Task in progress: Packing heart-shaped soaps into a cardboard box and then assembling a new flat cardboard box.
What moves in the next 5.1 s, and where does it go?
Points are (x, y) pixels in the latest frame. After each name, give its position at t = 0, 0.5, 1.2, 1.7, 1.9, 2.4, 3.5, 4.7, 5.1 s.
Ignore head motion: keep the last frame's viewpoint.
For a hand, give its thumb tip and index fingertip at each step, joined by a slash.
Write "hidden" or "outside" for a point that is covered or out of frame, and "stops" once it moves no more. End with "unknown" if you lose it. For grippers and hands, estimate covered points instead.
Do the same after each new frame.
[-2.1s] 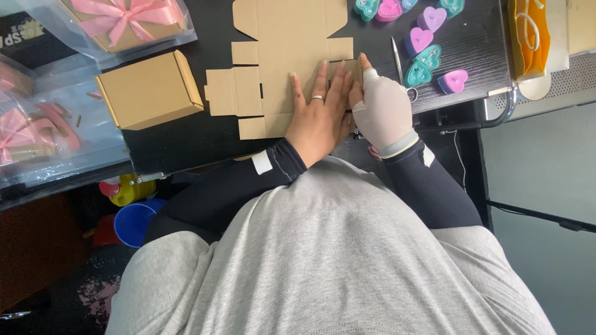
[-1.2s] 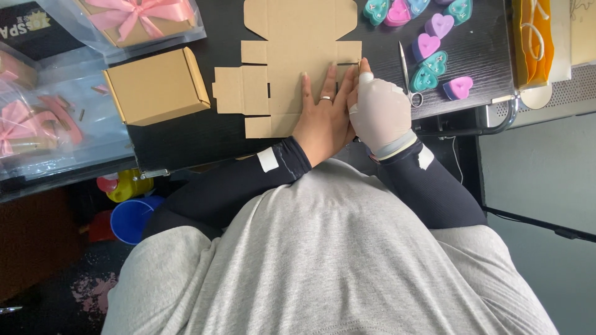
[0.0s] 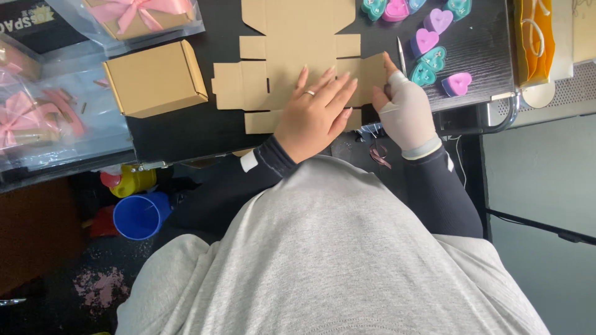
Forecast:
flat brown cardboard box blank: (301, 60) (297, 60) (278, 66) (276, 64) (277, 63) (292, 67) (297, 74) (288, 64) (288, 94)
left hand: (345, 112)/(351, 82) (238, 121)/(203, 89) (236, 106)/(182, 67) (282, 103)/(263, 62) (283, 110)/(265, 61) (252, 99)/(240, 78) (258, 105)/(254, 80) (240, 101)/(235, 93) (228, 100)/(201, 82)
right hand: (375, 91)/(386, 52) (313, 113)/(311, 85) (266, 151)/(257, 92) (288, 151)/(274, 119) (286, 146)/(272, 116) (285, 98)/(248, 78) (272, 93)/(248, 83) (274, 82)/(237, 72) (226, 47)/(222, 39)

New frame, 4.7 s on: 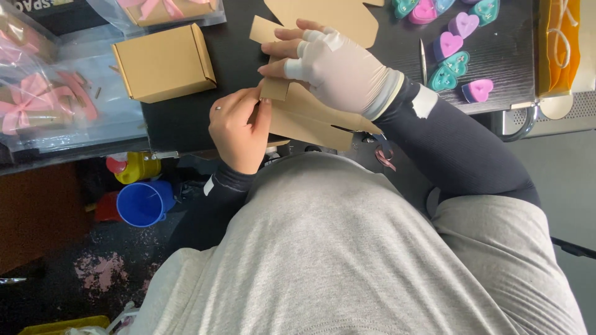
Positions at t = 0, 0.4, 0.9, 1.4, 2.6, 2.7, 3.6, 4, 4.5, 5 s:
flat brown cardboard box blank: (317, 65) (313, 95) (320, 99) (319, 99) (322, 94) (322, 94) (310, 78) (297, 66) stops
left hand: (265, 98)/(262, 90) (254, 96)/(230, 77) (269, 107)/(264, 76) (270, 107)/(266, 79) (271, 106)/(270, 95) (271, 106)/(268, 96) (263, 99)/(254, 82) (269, 109)/(255, 95) (288, 64)/(236, 16) (284, 68)/(281, 22)
right hand: (301, 82)/(267, 69) (257, 45)/(255, 36) (266, 60)/(264, 39) (268, 57)/(268, 42) (270, 80)/(254, 71) (277, 84)/(254, 75) (290, 58)/(291, 24) (364, 94)/(380, 70) (331, 88)/(357, 38) (333, 86)/(330, 41)

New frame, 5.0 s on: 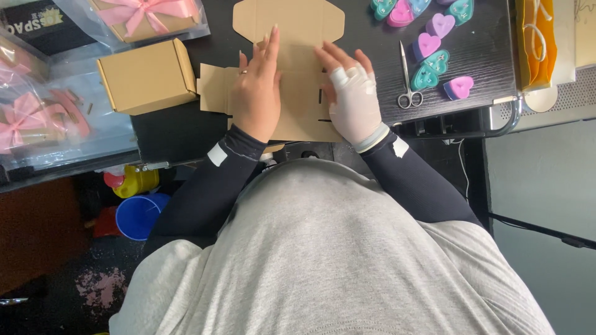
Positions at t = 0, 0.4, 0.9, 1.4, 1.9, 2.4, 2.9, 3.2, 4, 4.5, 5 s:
flat brown cardboard box blank: (289, 69) (292, 68) (293, 71) (295, 67) (296, 69) (298, 70) (299, 73) (298, 74) (291, 73) (294, 76) (296, 79)
left hand: (277, 72)/(272, 28) (272, 66)/(264, 29) (280, 49)/(222, 1) (273, 45)/outside (275, 49)/(241, 1) (281, 51)/(264, 3) (265, 35)/(232, 1) (267, 35)/outside (271, 37)/outside (269, 33)/outside (276, 39)/outside
right hand: (329, 87)/(322, 44) (333, 90)/(323, 47) (362, 45)/(364, 16) (322, 61)/(358, 5) (323, 59)/(347, 13) (316, 58)/(319, 22) (361, 12)/outside (332, 33)/outside (328, 31)/outside (336, 15)/outside (338, 30)/(333, 25)

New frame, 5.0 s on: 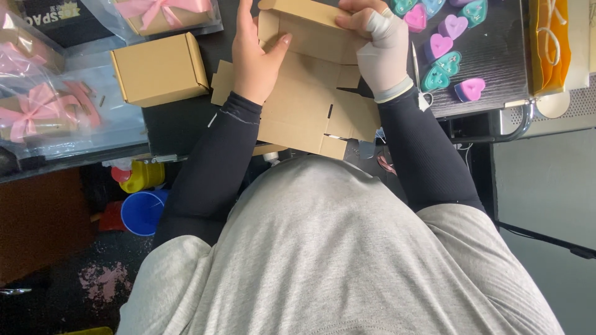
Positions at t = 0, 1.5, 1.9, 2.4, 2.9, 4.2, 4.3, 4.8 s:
flat brown cardboard box blank: (305, 76) (314, 80) (308, 74) (310, 74) (325, 79) (315, 78) (319, 78) (320, 72)
left hand: (287, 37)/outside (313, 83)/(248, 9) (304, 64)/(234, 20) (328, 143)/(318, 108) (331, 165)/(337, 128) (327, 133)/(302, 83) (328, 135)/(298, 74) (323, 138)/(297, 125)
right hand: (349, 29)/(345, 23) (367, 29)/(371, 16) (364, 39)/(367, 31) (360, 45)/(368, 43) (382, 21)/(391, 13) (367, 73)/(331, 64) (374, 72)/(332, 62) (373, 66)/(338, 58)

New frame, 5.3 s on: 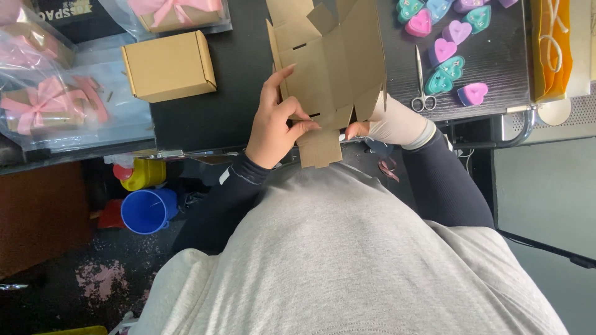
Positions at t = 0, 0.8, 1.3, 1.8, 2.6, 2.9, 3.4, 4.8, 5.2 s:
flat brown cardboard box blank: (326, 73) (314, 74) (313, 77) (317, 75) (320, 75) (322, 74) (325, 79) (349, 56) (350, 59)
left hand: (317, 125)/(299, 120) (320, 118)/(320, 104) (314, 115)/(314, 101) (323, 113)/(315, 107) (327, 110)/(319, 106) (324, 109)/(317, 107) (330, 123)/(317, 125) (333, 108)/(332, 94) (343, 132)/(330, 141)
right hand: (346, 138)/(333, 94) (337, 111)/(348, 61) (334, 118)/(338, 68) (323, 132)/(388, 65) (332, 161)/(331, 117) (336, 148)/(335, 116) (334, 122)/(353, 104) (366, 107)/(343, 73) (361, 97)/(342, 74)

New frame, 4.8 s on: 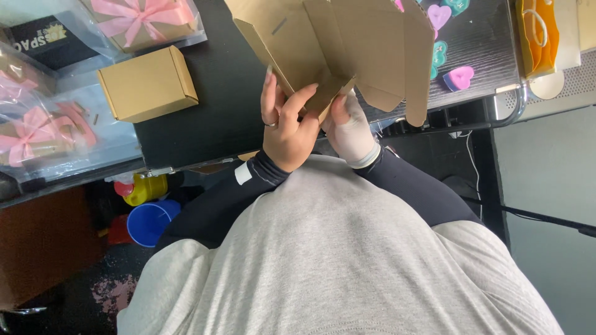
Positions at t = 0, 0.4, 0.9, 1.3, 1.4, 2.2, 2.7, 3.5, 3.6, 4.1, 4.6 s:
flat brown cardboard box blank: (324, 50) (324, 54) (293, 104) (296, 108) (302, 110) (297, 112) (308, 116) (310, 116) (308, 116) (308, 116) (282, 99)
left hand: (315, 105)/(312, 91) (328, 127)/(310, 139) (320, 140)/(317, 99) (309, 102)/(311, 76) (315, 109)/(314, 74) (270, 76)/(320, 67) (292, 84)/(321, 71) (330, 119)/(289, 70) (331, 118)/(292, 67) (330, 121)/(322, 86) (268, 69)/(290, 62)
right hand: (344, 100)/(320, 68) (339, 91)/(320, 70) (331, 107)/(310, 81) (323, 105)/(297, 82) (326, 99)/(303, 88) (306, 101)/(309, 92) (319, 105)/(317, 91) (313, 114)/(313, 91) (313, 115)/(314, 94) (315, 116)/(313, 89) (313, 126)/(305, 111)

